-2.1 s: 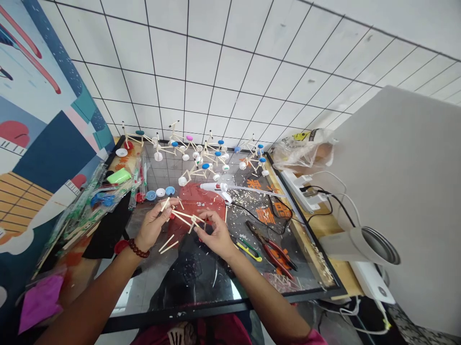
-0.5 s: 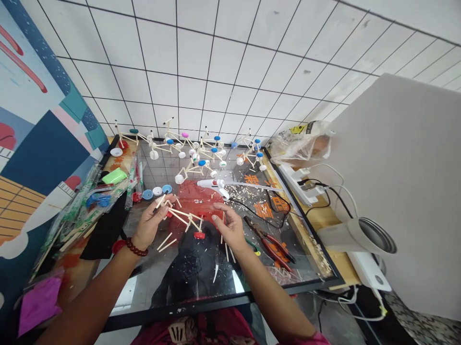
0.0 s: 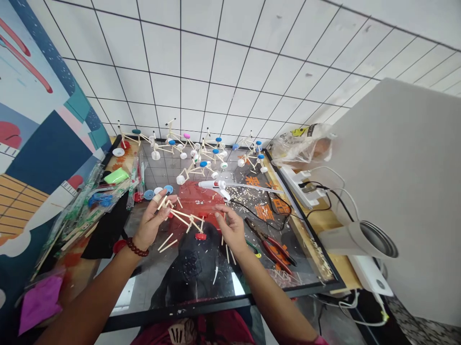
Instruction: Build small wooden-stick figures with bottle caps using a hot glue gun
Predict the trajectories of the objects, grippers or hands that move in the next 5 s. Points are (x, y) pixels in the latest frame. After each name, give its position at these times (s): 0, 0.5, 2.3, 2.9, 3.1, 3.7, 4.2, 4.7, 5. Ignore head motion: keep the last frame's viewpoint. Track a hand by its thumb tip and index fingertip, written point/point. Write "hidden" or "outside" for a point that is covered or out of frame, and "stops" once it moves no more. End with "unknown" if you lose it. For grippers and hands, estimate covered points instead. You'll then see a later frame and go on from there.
green and yellow snips: (254, 251) hidden (202, 207) (235, 216) (234, 224) (244, 230) stops
left hand: (169, 207)/(166, 189) (170, 208)/(167, 190) (173, 211)/(168, 190) (173, 212)/(168, 191) (174, 212)/(171, 194) (174, 211)/(173, 195) (174, 214)/(171, 194) (175, 213)/(175, 198) (175, 213)/(176, 200)
right hand: (217, 213)/(213, 207) (213, 207)/(207, 207) (202, 200)/(212, 214) (240, 220)/(237, 217) (238, 226)/(237, 219) (196, 234)/(205, 225) (191, 234)/(196, 218) (193, 228)/(194, 221) (194, 226)/(195, 219)

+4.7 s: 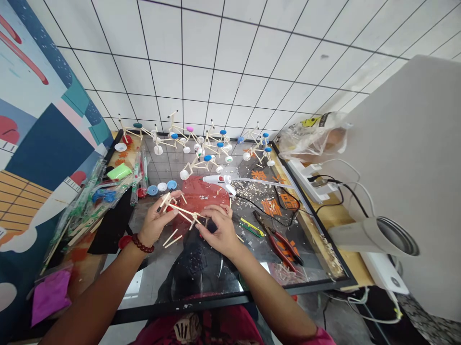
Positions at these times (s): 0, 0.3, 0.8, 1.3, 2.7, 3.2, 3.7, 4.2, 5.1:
white hot glue gun: (219, 181) (219, 181) (219, 181) (219, 181) (223, 210) (220, 213) (220, 214) (220, 209) (225, 216)
right hand: (198, 225)/(199, 217) (199, 223)/(199, 215) (235, 197)/(239, 188) (220, 187)/(220, 184) (226, 216)/(227, 213) (224, 219)/(225, 216) (225, 221)/(221, 213) (224, 216)/(224, 210) (229, 221)/(229, 219)

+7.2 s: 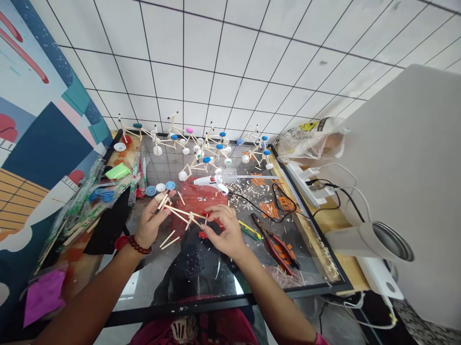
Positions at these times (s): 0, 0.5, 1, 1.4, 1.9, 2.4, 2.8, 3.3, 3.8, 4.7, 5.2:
left hand: (169, 208)/(170, 193) (172, 209)/(175, 204) stops
right hand: (204, 225)/(209, 223) (198, 224)/(197, 221) (200, 220)/(199, 222) (197, 220)/(198, 218) (199, 225)/(204, 209) (213, 225)/(214, 202) (201, 222)/(201, 213) (200, 224)/(201, 207) (207, 231)/(213, 199) (201, 238)/(209, 200) (203, 234)/(212, 200)

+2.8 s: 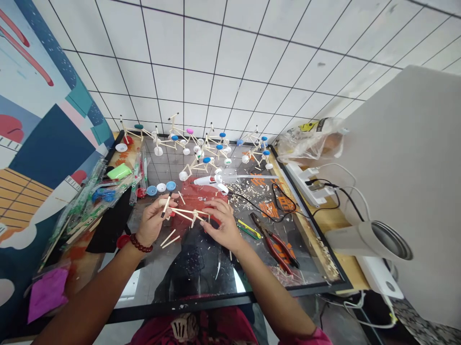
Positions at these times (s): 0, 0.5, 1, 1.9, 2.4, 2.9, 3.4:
right hand: (202, 221)/(201, 212) (201, 223)/(201, 206) (208, 230)/(213, 199) (201, 237)/(210, 199) (203, 233)/(212, 199) (224, 210)/(223, 198) (212, 215)/(213, 208)

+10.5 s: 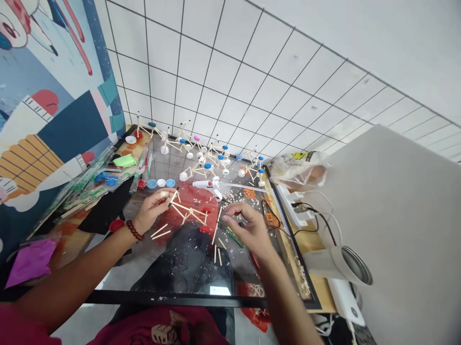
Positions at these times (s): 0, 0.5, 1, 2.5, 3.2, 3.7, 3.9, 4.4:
right hand: (213, 259)/(219, 245) (197, 222)/(199, 217) (193, 217)/(193, 219) (207, 215)/(211, 207) (197, 218)/(200, 214) (196, 214)/(194, 215) stops

